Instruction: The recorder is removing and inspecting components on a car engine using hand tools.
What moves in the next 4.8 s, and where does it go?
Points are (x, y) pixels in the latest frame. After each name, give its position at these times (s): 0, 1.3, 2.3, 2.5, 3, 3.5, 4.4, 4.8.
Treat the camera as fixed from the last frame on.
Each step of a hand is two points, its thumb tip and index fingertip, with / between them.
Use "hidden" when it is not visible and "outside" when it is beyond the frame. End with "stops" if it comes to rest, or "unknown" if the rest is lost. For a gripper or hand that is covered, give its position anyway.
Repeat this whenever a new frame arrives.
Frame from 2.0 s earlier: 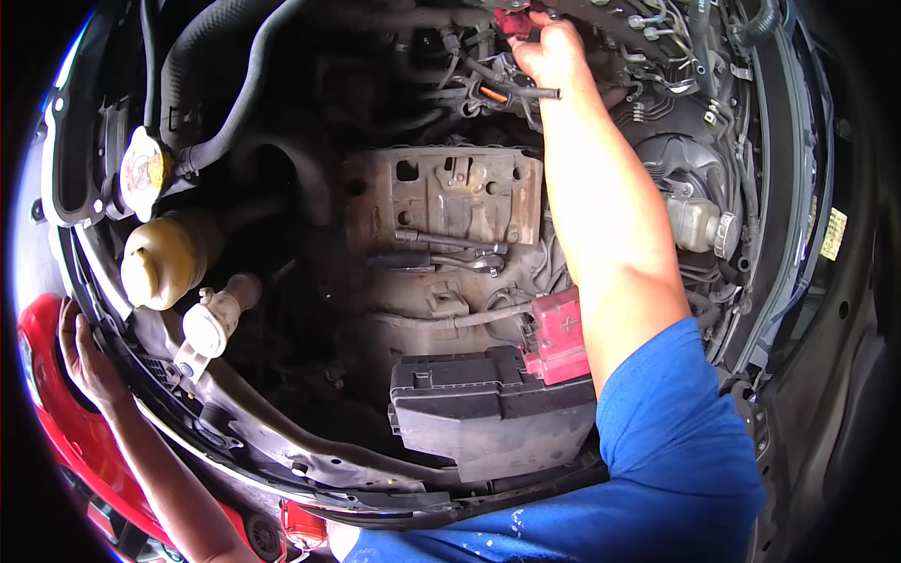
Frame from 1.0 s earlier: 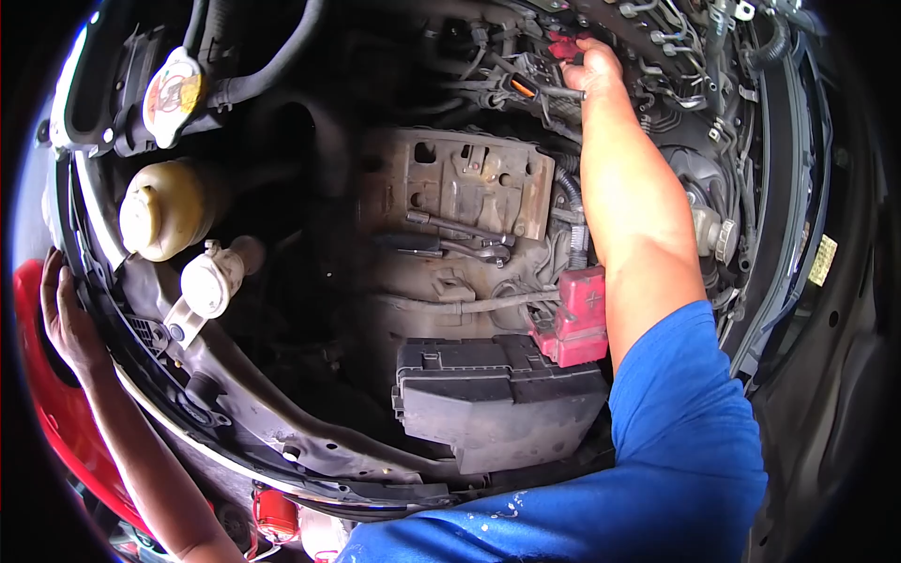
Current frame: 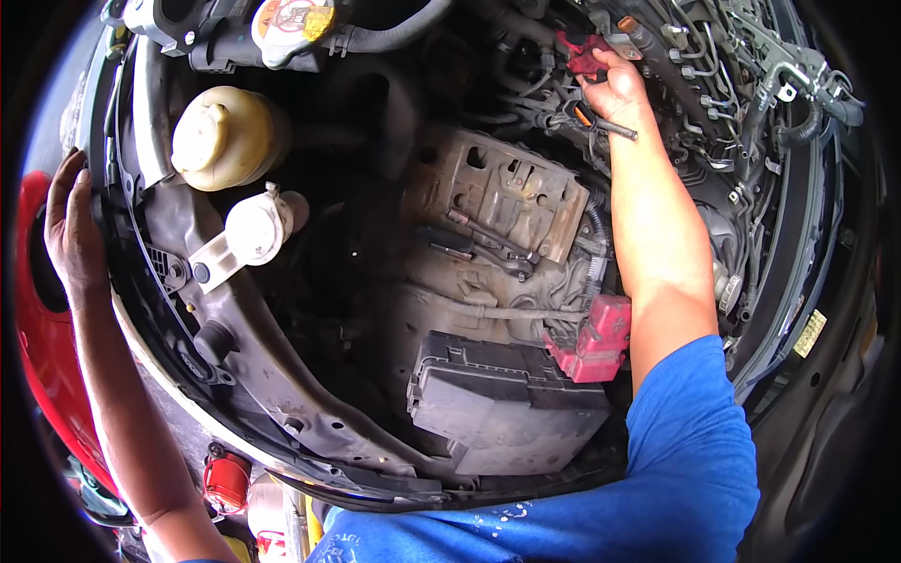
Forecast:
dirty red rag: (586, 55) (738, 277) (573, 498) (522, 452) (236, 430) hidden (182, 497) (195, 482)
left hand: (78, 175)/(79, 151) (108, 130)/(109, 108) (117, 316)/(106, 305) (205, 369)/(202, 359) (303, 447)/(301, 442) (341, 462)/(344, 459) (284, 446)/(280, 439) (256, 452)/(246, 431)
right hand: (595, 47)/(595, 38) (759, 246)/(752, 232) (690, 436)/(668, 396) (669, 382)/(621, 314) (324, 455)/(279, 320) unknown

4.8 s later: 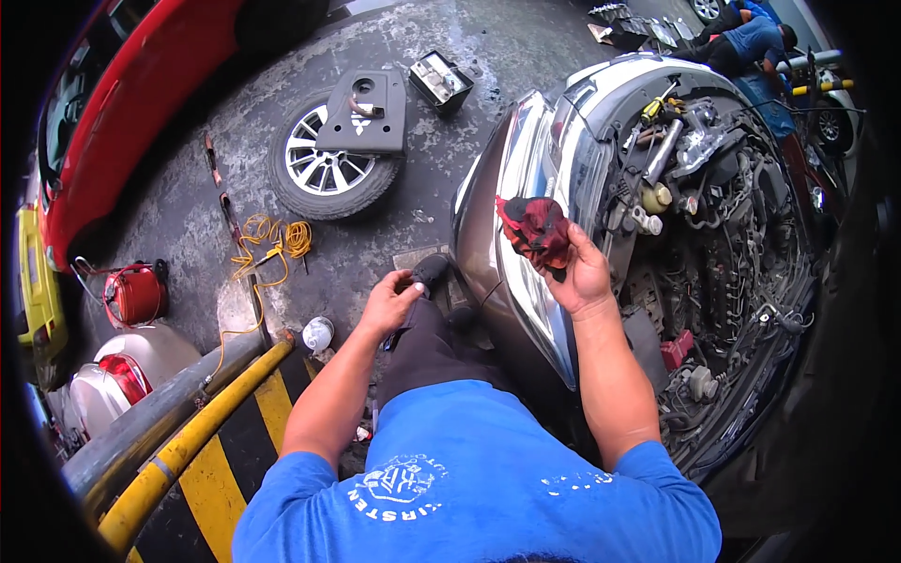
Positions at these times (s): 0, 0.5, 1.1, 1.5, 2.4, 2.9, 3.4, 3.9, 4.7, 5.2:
dirty red rag: (535, 231) (434, 235) (419, 240) (352, 269) (208, 239) stops
round blue, white, green and orange rag: hidden hidden hidden hidden hidden hidden (385, 336) (440, 168) (517, 195) (605, 288)
left hand: (420, 287)/(410, 272) (455, 255)/(451, 233) (406, 240)/(408, 239) (337, 266)/(337, 269) (365, 306)/(359, 300) (394, 347)/(387, 343) (370, 340)/(365, 339) (390, 194)/(402, 187) (559, 191)/(554, 196) (595, 312)/(631, 254)
right hand: (573, 223)/(544, 212) (472, 221)/(466, 216) (467, 224)/(457, 221) (480, 231)/(470, 229) (611, 220)/(547, 206) (626, 254)/(564, 234) (644, 262)/(585, 235) (594, 277)/(593, 229) (714, 285)/(678, 220) (692, 264)/(671, 226)

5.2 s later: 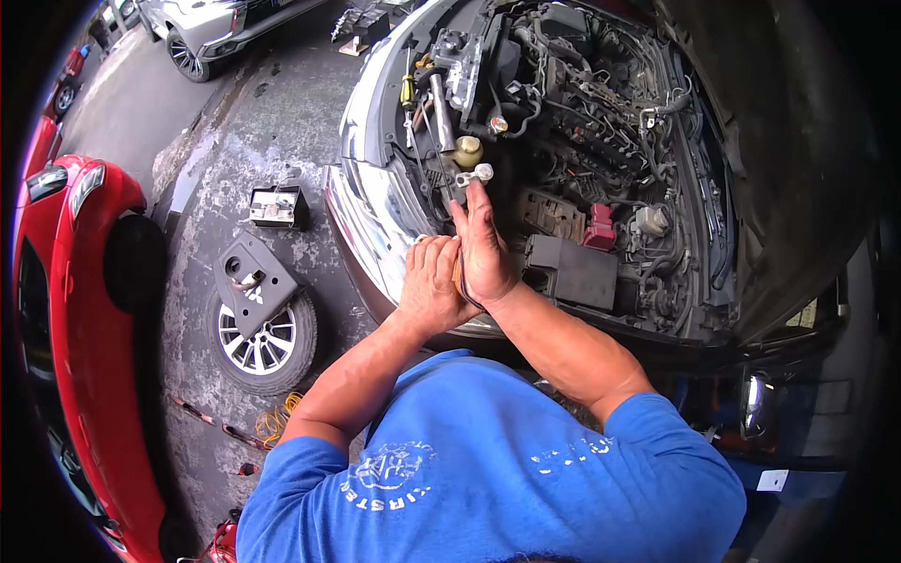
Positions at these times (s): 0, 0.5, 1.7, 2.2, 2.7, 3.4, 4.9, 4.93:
round blue, white, green and orange rag: (462, 279) (411, 276) (336, 329) (324, 307) (375, 194) (436, 121) (418, 101) (417, 100)
thin black gasket: (421, 148) (421, 148) (442, 159) (449, 165) (462, 192) (452, 67) (434, 50) (436, 48)
left hand: (482, 292)/(458, 237) (416, 278)/(406, 263) (288, 312)/(316, 296) (283, 289)/(308, 274) (328, 150)/(370, 149) (443, 79)/(441, 89) (394, 54)/(404, 67) (398, 60)/(407, 72)
right hand: (493, 205)/(472, 180) (405, 277)/(400, 214) (444, 150)/(446, 152) (473, 160)/(474, 164) (531, 193)/(531, 194) (467, 70)/(462, 58) (416, 1)/(420, 13) outside/(421, 10)

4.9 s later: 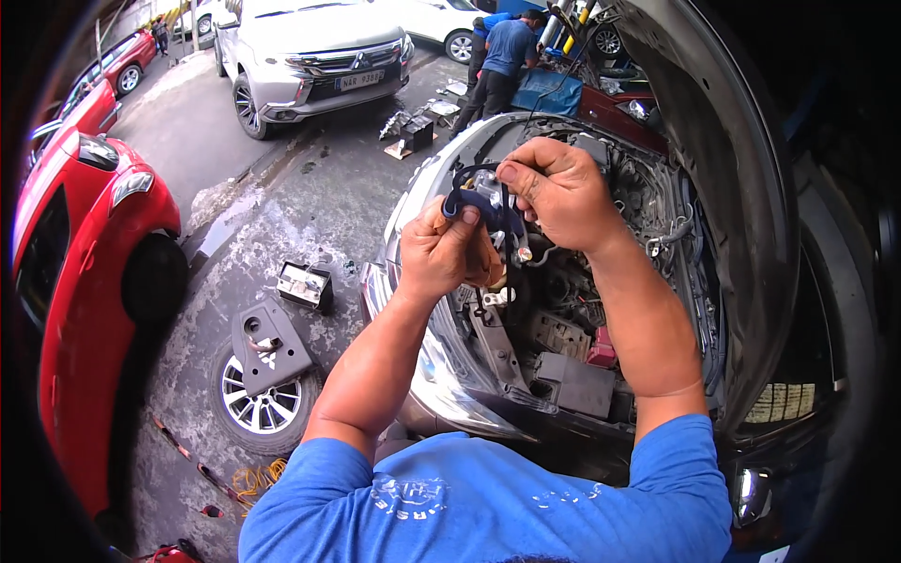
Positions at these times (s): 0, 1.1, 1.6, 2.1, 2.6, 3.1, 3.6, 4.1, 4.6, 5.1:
round blue, white, green and orange rag: (481, 242) (457, 301) (411, 242) (502, 259) (462, 310) (435, 298) (388, 265) (485, 297) (509, 284) (508, 281)
thin black gasket: (498, 204) (545, 254) (509, 266) (502, 225) (550, 249) (537, 272) (496, 289) (523, 286) (522, 265) (509, 255)
left hand: (473, 210)/(477, 220) (464, 305)/(457, 302) (350, 212)/(394, 189) (488, 229)/(487, 236) (462, 284)/(456, 285) (447, 286)/(431, 284) (480, 298)/(474, 289) (484, 279)/(477, 273) (500, 266)/(492, 265) (490, 252)/(484, 260)
right hand: (499, 173)/(499, 183) (610, 196)/(605, 202) (525, 190)/(531, 200) (505, 199)/(508, 202) (624, 181)/(619, 188) (628, 254)/(627, 248) (507, 300)/(515, 295) (555, 296)/(556, 286) (539, 269)/(543, 270) (521, 246)/(521, 246)

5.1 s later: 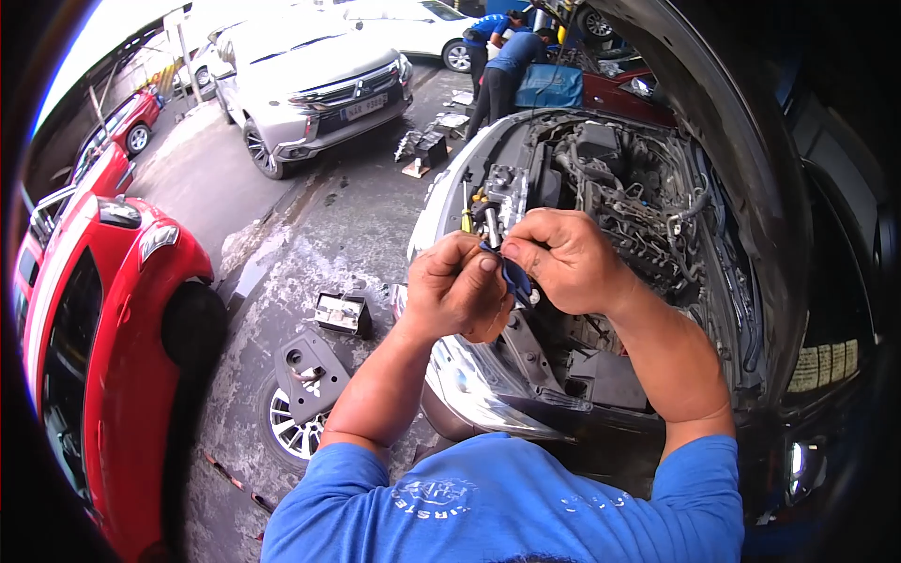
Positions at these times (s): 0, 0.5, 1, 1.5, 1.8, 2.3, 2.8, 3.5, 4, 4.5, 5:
round blue, white, green and orange rag: (510, 286) (470, 312) (471, 336) (457, 342) (457, 365) (385, 311) (447, 316) (457, 340) (463, 356) (472, 358) (479, 359)
thin black gasket: (504, 260) (471, 263) (467, 295) (437, 279) (449, 268) (451, 316) (398, 255) (487, 252) (507, 253) (519, 252) (529, 256)
left hand: (487, 260)/(483, 268) (444, 248)/(450, 254) (439, 273)/(448, 276) (418, 268)/(429, 269) (448, 299)/(450, 298) (313, 292)/(346, 263) (390, 264)/(412, 248) (454, 288)/(460, 292) (468, 300)/(471, 308) (482, 297)/(483, 304) (488, 294)/(487, 300)
right hand: (510, 251)/(513, 250) (460, 235)/(467, 241) (441, 199)/(453, 217) (410, 236)/(421, 247) (432, 195)/(442, 208) (442, 221)/(452, 233) (390, 248)/(401, 253) (468, 181)/(474, 191) (523, 155)/(525, 173) (539, 164)/(540, 182) (542, 167)/(542, 183)

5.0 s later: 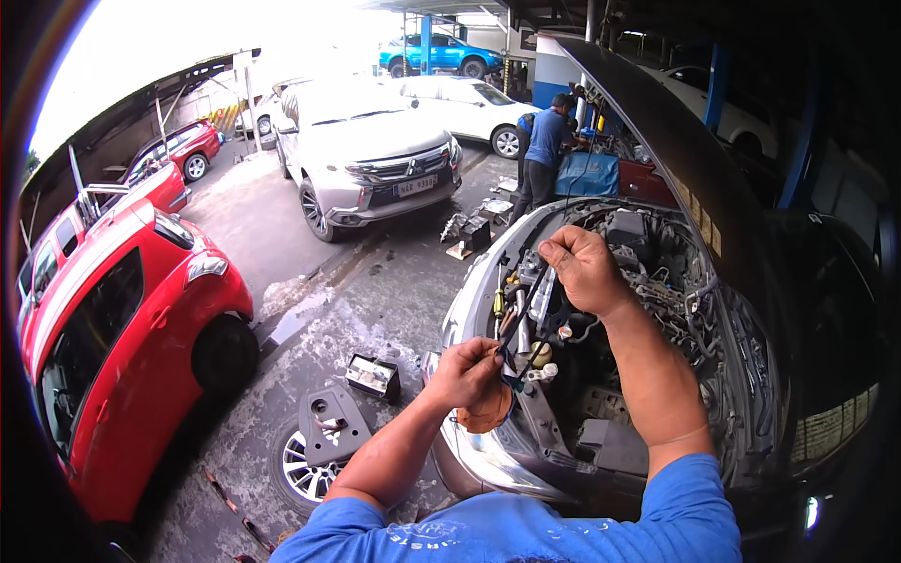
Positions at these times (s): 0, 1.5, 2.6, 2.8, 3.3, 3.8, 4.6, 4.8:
round blue, white, green and orange rag: (487, 404) (387, 356) (490, 380) (490, 377) (513, 361) (520, 355) (446, 438) (418, 433)
thin black gasket: (532, 318) (484, 358) (489, 334) (489, 324) (489, 300) (516, 312) (542, 352) (536, 337)
left hand: (499, 350)/(499, 356) (469, 361)/(455, 359) (485, 330)/(482, 340) (477, 324)/(483, 329) (486, 313)/(499, 314) (515, 324)/(508, 331) (476, 405)/(469, 405) (416, 399)/(417, 409)
right hand: (542, 246)/(543, 259) (499, 355)/(507, 352) (501, 338)/(499, 332) (501, 322)/(503, 320) (495, 289)/(495, 294) (516, 289)/(515, 277) (600, 276)/(599, 282) (617, 301)/(615, 305)

